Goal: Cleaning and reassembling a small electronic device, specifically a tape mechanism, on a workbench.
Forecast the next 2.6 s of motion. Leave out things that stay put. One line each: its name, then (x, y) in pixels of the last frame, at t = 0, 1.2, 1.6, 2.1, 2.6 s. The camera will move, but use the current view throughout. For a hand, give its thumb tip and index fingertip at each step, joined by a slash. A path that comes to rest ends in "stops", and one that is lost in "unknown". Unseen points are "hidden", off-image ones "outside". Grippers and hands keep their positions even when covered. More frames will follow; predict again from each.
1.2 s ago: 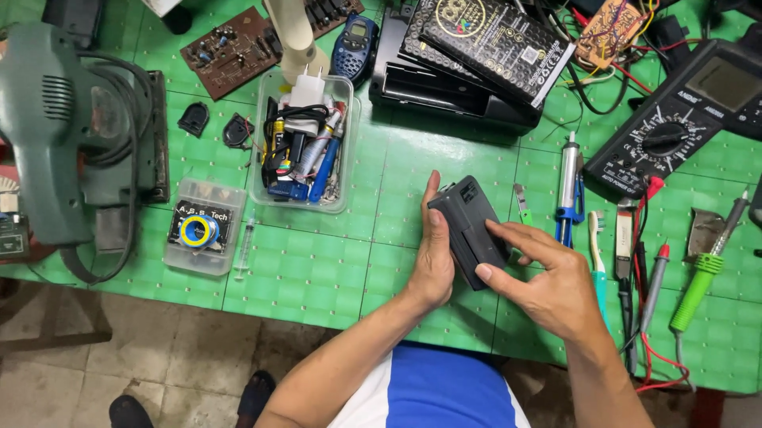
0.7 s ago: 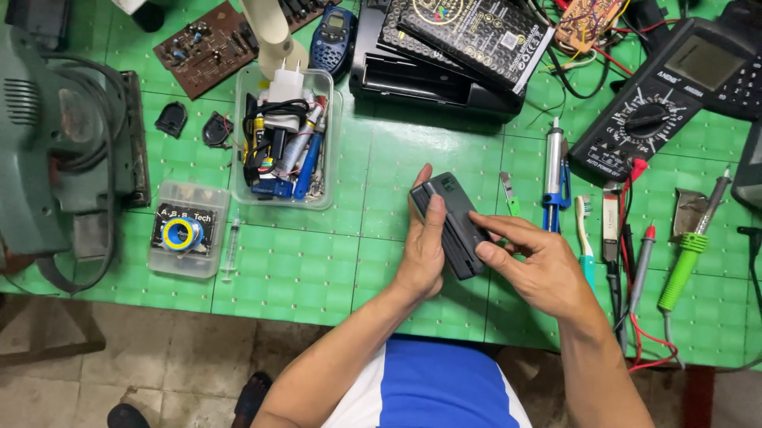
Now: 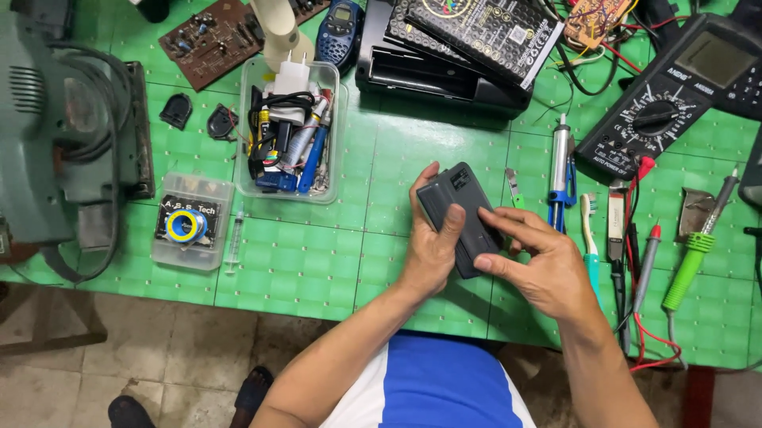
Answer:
small dark gray cassette device: (460, 219) (468, 235) (472, 247) (469, 245) (455, 231)
left hand: (461, 209)/(435, 168) (487, 265)/(453, 185) (485, 270)/(453, 191) (483, 265)/(452, 191) (471, 255)/(439, 184)
right hand: (476, 263)/(486, 215) (477, 290)/(495, 252) (479, 288)/(497, 257) (476, 285)/(497, 255) (462, 290)/(491, 240)

